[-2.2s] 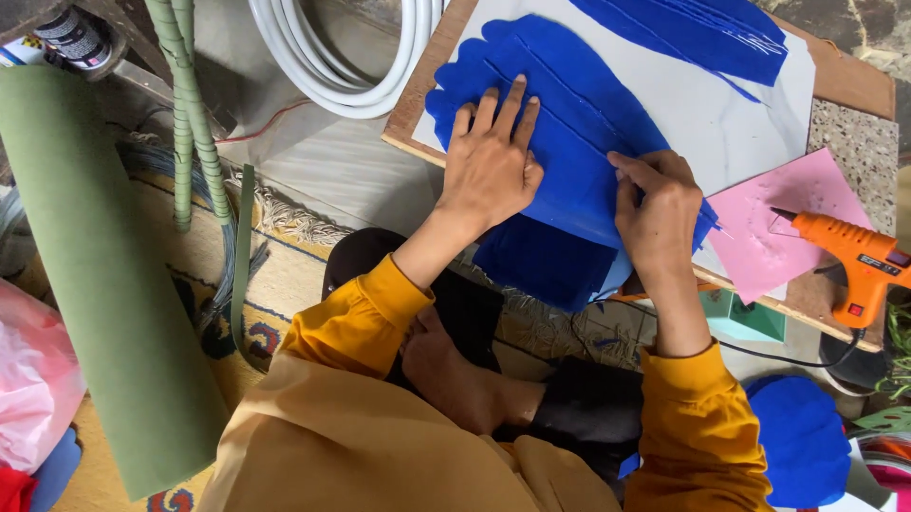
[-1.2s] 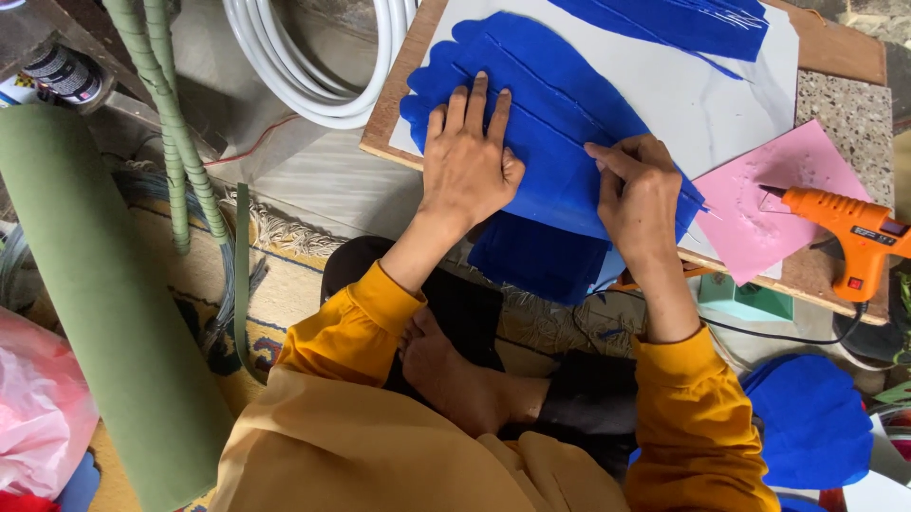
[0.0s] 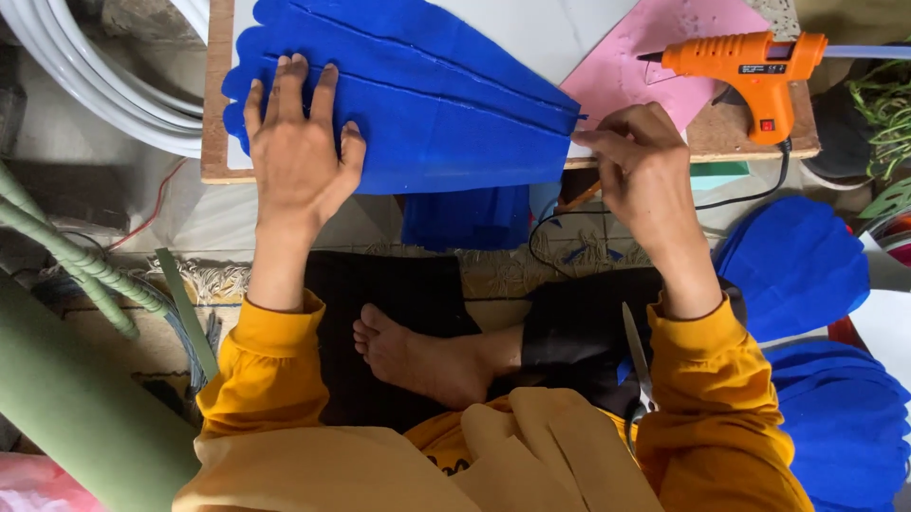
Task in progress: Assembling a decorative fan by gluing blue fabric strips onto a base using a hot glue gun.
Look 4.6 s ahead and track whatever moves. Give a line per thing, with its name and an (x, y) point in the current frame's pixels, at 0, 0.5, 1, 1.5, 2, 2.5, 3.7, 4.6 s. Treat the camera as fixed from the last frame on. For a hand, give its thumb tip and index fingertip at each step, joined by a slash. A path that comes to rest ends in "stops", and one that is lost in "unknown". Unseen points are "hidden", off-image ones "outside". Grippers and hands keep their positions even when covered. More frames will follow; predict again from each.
orange hot glue gun: (747, 67) (747, 67) (799, 30) outside outside outside outside outside
left hand: (350, 125)/(325, 67) (346, 121)/(322, 61) (352, 122)/(326, 66) (347, 129)/(315, 74) (342, 132)/(303, 84) (341, 127)/(306, 86) (336, 126)/(305, 86) (339, 126)/(315, 83)
right hand: (608, 151)/(578, 134) (730, 120)/(772, 87) (771, 78)/(768, 77) outside (307, 24)/(311, 23) (306, 42)/(317, 34) (296, 41)/(305, 37) outside

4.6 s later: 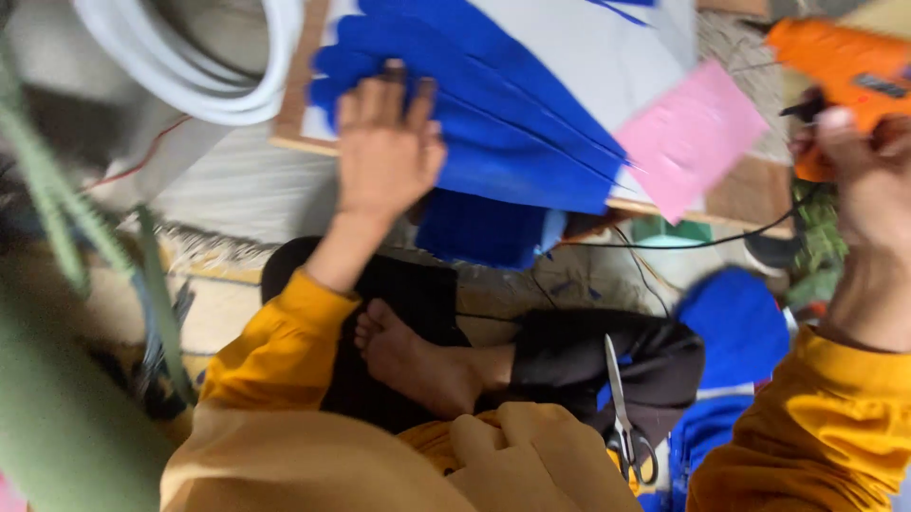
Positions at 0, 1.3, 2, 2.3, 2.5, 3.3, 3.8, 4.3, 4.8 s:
orange hot glue gun: (854, 71) (762, 157) stops
blue scalloped fabric petal: (470, 102) (470, 102) (470, 102) (470, 102) (470, 102) (470, 102) (470, 102) (470, 102) (492, 102)
thin blue fabric-covered wire strip: (491, 117) (491, 117) (491, 117) (491, 117) (491, 117) (491, 117) (506, 125) stops
left hand: (434, 120)/(423, 75) (439, 122)/(409, 69) (438, 119)/(388, 67) (438, 110)/(386, 53) (438, 105)/(387, 50) (445, 103)/(415, 54) (447, 105)/(429, 51) (447, 97)/(427, 57) (458, 102)/(432, 56)
right hand: (831, 116)/(826, 104) (554, 149)/(529, 120) (539, 147)/(514, 118) (539, 153)/(511, 125) (541, 158)/(510, 129) (613, 174)/(601, 136) (651, 208)/(644, 192) (653, 219)/(639, 201) (655, 224)/(640, 201)

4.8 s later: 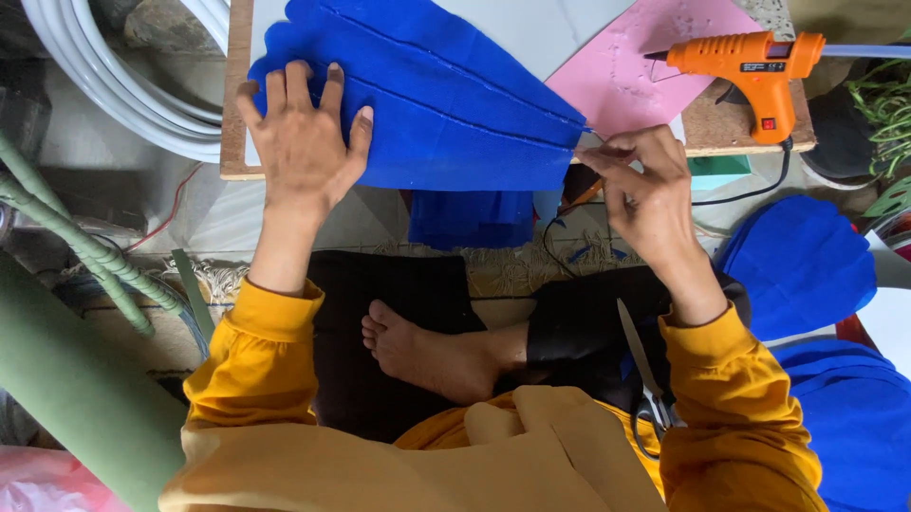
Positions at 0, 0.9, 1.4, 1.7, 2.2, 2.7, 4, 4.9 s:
orange hot glue gun: (747, 64) (781, 59) outside outside outside outside outside outside
blue scalloped fabric petal: (416, 92) (421, 120) (409, 121) (402, 116) (402, 116) (400, 114) (389, 107) (389, 107)
thin blue fabric-covered wire strip: (434, 110) (421, 144) (416, 143) (409, 136) (409, 136) (409, 139) (374, 132) (374, 132)
left hand: (365, 105)/(330, 68) (354, 106)/(337, 44) (335, 84)/(336, 41) (314, 58)/(312, 8) (321, 51)/(322, 5) (374, 116)/(387, 79) (373, 137)/(354, 89) (368, 136)/(349, 93)
right hand: (611, 173)/(583, 153) (761, 95)/(768, 94) (732, 27)/(721, 12) outside (516, 15)/(511, 14) outside (352, 6)/(385, 22) (352, 1)/(383, 12)

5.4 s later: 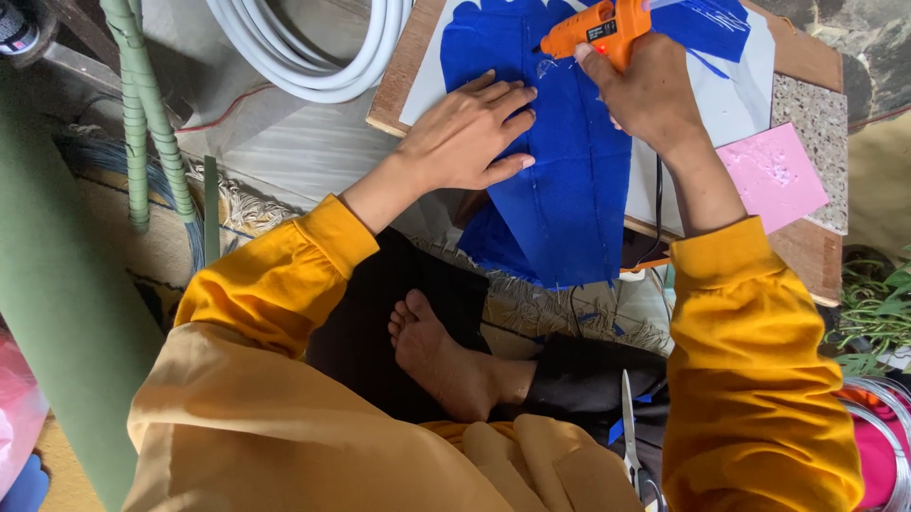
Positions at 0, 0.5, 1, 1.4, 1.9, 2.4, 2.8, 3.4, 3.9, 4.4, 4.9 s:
orange hot glue gun: (598, 31) (608, 57) (618, 90) (632, 121) (656, 161) (674, 195) (686, 214) (687, 220) (702, 218) (679, 218) (678, 227)
blue scalloped fabric petal: (544, 135) (549, 138) (549, 123) (550, 102) (557, 100) stops
thin blue fabric-covered wire strip: (530, 149) (530, 150) (532, 140) (533, 119) (537, 117) stops
left hand: (525, 155)/(524, 110) (528, 150)/(525, 113) (523, 141)/(523, 97) (525, 130)/(524, 88) (527, 124)/(527, 81) (529, 119)/(526, 76) (527, 112)/(525, 71) (526, 104)/(521, 64) stops
right hand: (582, 56)/(602, 73) (592, 80)/(618, 95) (604, 112)/(634, 135) (613, 144)/(649, 176) (637, 182)/(674, 216) (655, 216)/(689, 239) (670, 238)/(696, 250) (673, 244)/(708, 259) (680, 239)/(705, 255) (665, 239)/(690, 239) (667, 250)/(701, 259)

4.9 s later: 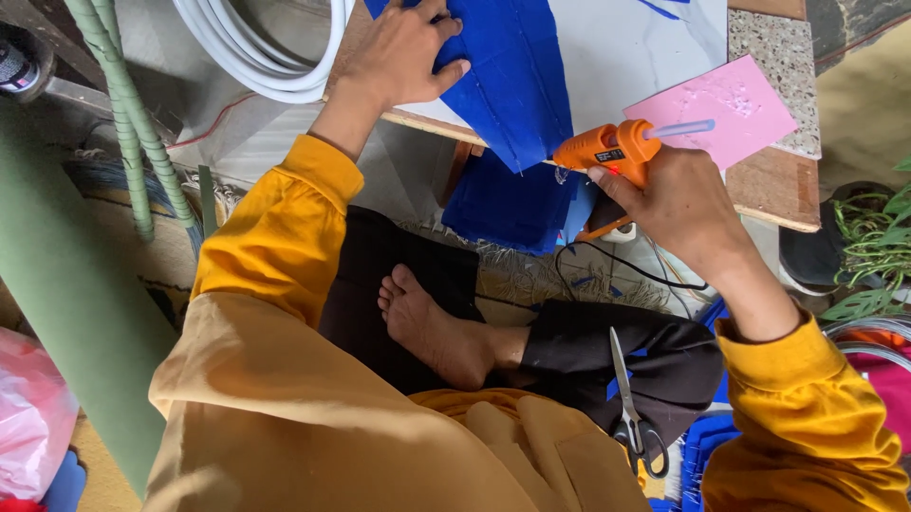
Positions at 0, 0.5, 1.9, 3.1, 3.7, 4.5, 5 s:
orange hot glue gun: (609, 151) (793, 110) (768, 154) stops
blue scalloped fabric petal: (491, 50) (491, 50) (481, 86) (470, 61) stops
thin blue fabric-covered wire strip: (474, 67) (474, 67) (485, 88) (496, 100) (485, 84) stops
left hand: (462, 60)/(449, 21) (462, 63)/(450, 24) (400, 57)/(387, 14) (463, 96)/(486, 82) (474, 102)/(482, 80) stops
right hand: (605, 176)/(641, 182) (774, 138)/(759, 135) (583, 184)/(580, 174) (604, 179)/(592, 156) (608, 180)/(590, 158) (643, 54)/(639, 33) outside

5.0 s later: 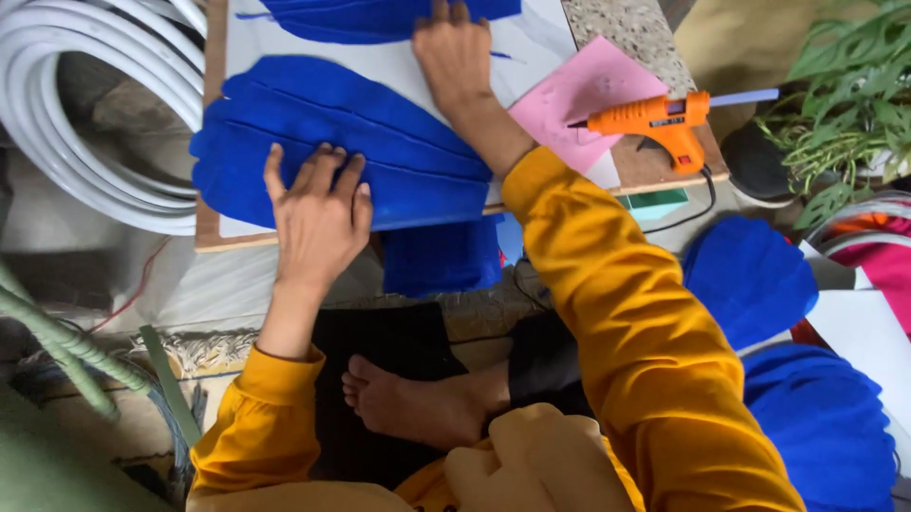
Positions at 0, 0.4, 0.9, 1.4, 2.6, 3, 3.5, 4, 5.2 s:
orange hot glue gun: (655, 122) (655, 122) (655, 122) (655, 122) outside (538, 2) (371, 49) (302, 91) (303, 97)
blue scalloped fabric petal: (339, 145) (339, 145) (339, 145) (344, 168) (326, 166) (326, 166) (321, 164) (311, 171) (310, 171)
thin blue fabric-covered wire strip: (363, 154) (363, 154) (363, 154) (363, 166) (344, 168) (344, 168) (336, 172) (326, 174) (327, 177)
thin blue fabric-covered wire strip: (399, 40) (375, 99) (339, 190) (360, 197) (345, 195) (345, 195) (339, 196) (329, 201) (326, 202)
left hand: (362, 184)/(357, 154) (312, 204)/(295, 184) (309, 205)/(280, 176) (314, 207)/(300, 166) (299, 210)/(283, 168) (302, 204)/(286, 163) (312, 211)/(294, 171) stops
right hand: (443, 33)/(438, 27) (452, 175)/(432, 150) (434, 217)/(420, 205) (593, 202)/(593, 193) outside outside (381, 106)/(372, 90) (300, 125)/(306, 121) (302, 129)/(313, 124)

